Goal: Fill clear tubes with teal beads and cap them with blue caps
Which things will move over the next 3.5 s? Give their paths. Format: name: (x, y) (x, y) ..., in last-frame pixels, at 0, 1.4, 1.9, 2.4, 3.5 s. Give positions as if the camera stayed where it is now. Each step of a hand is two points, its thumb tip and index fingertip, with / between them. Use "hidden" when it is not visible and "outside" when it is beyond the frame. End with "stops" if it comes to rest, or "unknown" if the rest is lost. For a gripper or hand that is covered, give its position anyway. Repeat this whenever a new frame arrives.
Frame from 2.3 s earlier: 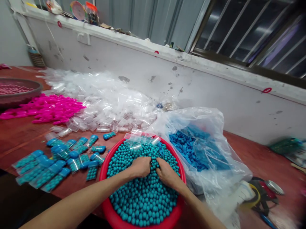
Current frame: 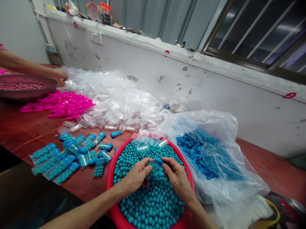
clear plastic tube: (153, 170) (148, 170) (151, 172) (151, 177) (93, 169)
blue cap: (158, 162) (150, 164) (154, 164) (151, 168) (101, 164)
left hand: (155, 167)/(156, 164) (152, 167)/(153, 159) (154, 170)/(154, 157) (156, 171)/(158, 166) (141, 158)/(143, 155)
right hand: (162, 166)/(158, 160) (156, 171)/(153, 165) (155, 173)/(153, 159) (144, 187)/(151, 163) (151, 160)/(148, 158)

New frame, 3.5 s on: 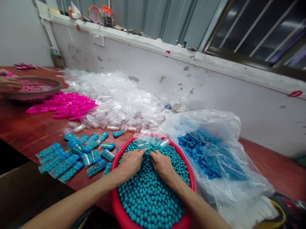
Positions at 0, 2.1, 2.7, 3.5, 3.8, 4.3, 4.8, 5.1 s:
clear plastic tube: (145, 155) (148, 162) (148, 164) (150, 166) (149, 166) (151, 166) (152, 166) (151, 168)
blue cap: hidden hidden hidden hidden (160, 158) (155, 159) (155, 159) (154, 163)
handful of blue caps: hidden (196, 152) (190, 147) (179, 163) stops
left hand: (142, 158)/(145, 154) (155, 163)/(152, 161) (156, 161)/(154, 161) (158, 162)/(156, 162) (157, 162)/(156, 162) (157, 164)/(157, 159) (156, 167)/(158, 154) (155, 167)/(158, 160)
right hand: (152, 160)/(149, 158) (191, 153)/(188, 152) (183, 151)/(181, 147) (193, 152)/(187, 150) (166, 161)/(168, 162) (161, 162)/(157, 163) (160, 164)/(162, 171) (158, 167)/(161, 173)

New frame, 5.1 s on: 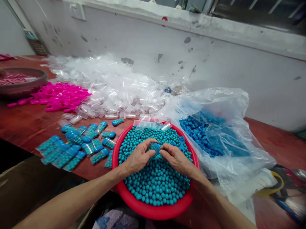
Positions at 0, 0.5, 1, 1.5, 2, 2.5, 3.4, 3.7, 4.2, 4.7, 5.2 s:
clear plastic tube: (153, 153) (153, 154) (153, 152) (153, 156) (132, 143) (107, 137) stops
blue cap: (155, 147) (156, 148) (156, 145) (153, 146) (138, 138) (113, 134) stops
clear plastic tube: hidden hidden hidden hidden (150, 143) (149, 142) (153, 156) (154, 152) (156, 154) (153, 156) (152, 156)
left hand: (157, 152)/(159, 144) (155, 152)/(159, 144) (156, 150)/(157, 142) (155, 150)/(159, 144) (134, 141)/(137, 133) (137, 141)/(140, 135) (148, 164)/(157, 146) (150, 160)/(159, 143) (158, 155)/(157, 151) (159, 153)/(159, 153) (158, 152)/(158, 149)
right hand: (160, 151)/(163, 157) (160, 150)/(160, 154) (160, 145)/(158, 143) (147, 161)/(152, 142) (154, 155)/(155, 139) (154, 142)/(154, 143) (159, 155)/(156, 153) (162, 150)/(160, 150) (162, 154)/(157, 150) (179, 144)/(177, 145) (182, 149)/(171, 144)

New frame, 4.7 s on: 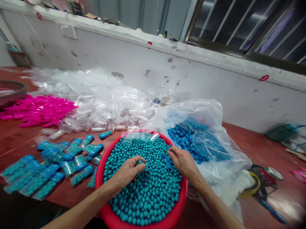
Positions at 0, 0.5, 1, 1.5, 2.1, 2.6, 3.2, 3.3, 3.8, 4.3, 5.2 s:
clear plastic tube: (141, 168) (140, 168) (142, 169) (141, 167) (142, 169) (142, 171) (121, 157) (98, 153) (89, 149) stops
blue cap: hidden hidden (159, 149) (144, 159) (146, 163) (143, 160) (127, 153) (105, 148) (97, 149) stops
clear plastic tube: hidden hidden hidden hidden hidden hidden hidden hidden (131, 136) (138, 152) (145, 163)
left hand: (146, 164)/(147, 164) (145, 163)/(146, 160) (145, 165)/(147, 160) (144, 165)/(145, 155) (145, 167)/(147, 160) (144, 163)/(147, 156) (124, 157)/(127, 146) (105, 152)/(103, 139) (127, 144)/(133, 135) (136, 158)/(138, 154) (148, 168)/(147, 167)
right hand: (166, 153)/(164, 155) (169, 158)/(159, 154) (159, 152)/(154, 146) (148, 161)/(142, 161) (150, 160)/(149, 150) (136, 177)/(140, 156) (141, 169)/(143, 149) (146, 157)/(145, 147) (144, 142)/(140, 136) (155, 149)/(151, 136) (163, 164)/(160, 156)

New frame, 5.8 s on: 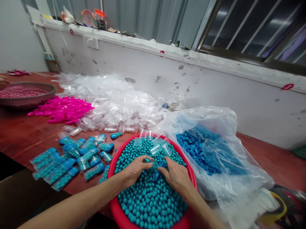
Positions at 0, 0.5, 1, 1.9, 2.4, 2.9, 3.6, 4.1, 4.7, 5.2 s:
clear plastic tube: (151, 165) (146, 163) (156, 164) (152, 169) (153, 169) (152, 169) (148, 169) (150, 169) (149, 172) (102, 150)
blue cap: hidden hidden hidden (158, 162) (158, 164) (157, 163) (153, 163) (154, 163) (150, 164) (108, 146)
left hand: (155, 165)/(155, 161) (148, 158)/(151, 157) (155, 167)/(154, 170) (157, 169)/(158, 164) (156, 170)/(158, 162) (156, 170)/(158, 157) (153, 165)/(155, 160) (153, 169)/(154, 160) (152, 164)/(154, 161) (109, 147)/(109, 140)

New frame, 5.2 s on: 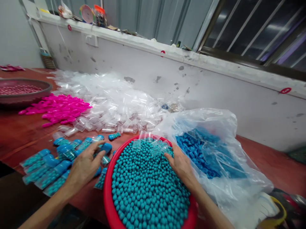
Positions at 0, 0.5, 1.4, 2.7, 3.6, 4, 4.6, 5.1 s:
clear plastic tube: (100, 152) (105, 146) stops
handful of blue caps: hidden hidden hidden (206, 155) (181, 159) (173, 161) stops
left hand: (108, 150)/(108, 142) (144, 188)/(149, 184) (157, 168)/(155, 170) (156, 167)/(150, 171) (154, 164)/(152, 168) stops
right hand: (166, 153)/(169, 142) (165, 167)/(165, 166) (161, 165)/(159, 164) (190, 143)/(185, 148) (181, 150)/(175, 147) (171, 168)/(170, 169) (174, 163)/(168, 162) (164, 158)/(163, 156)

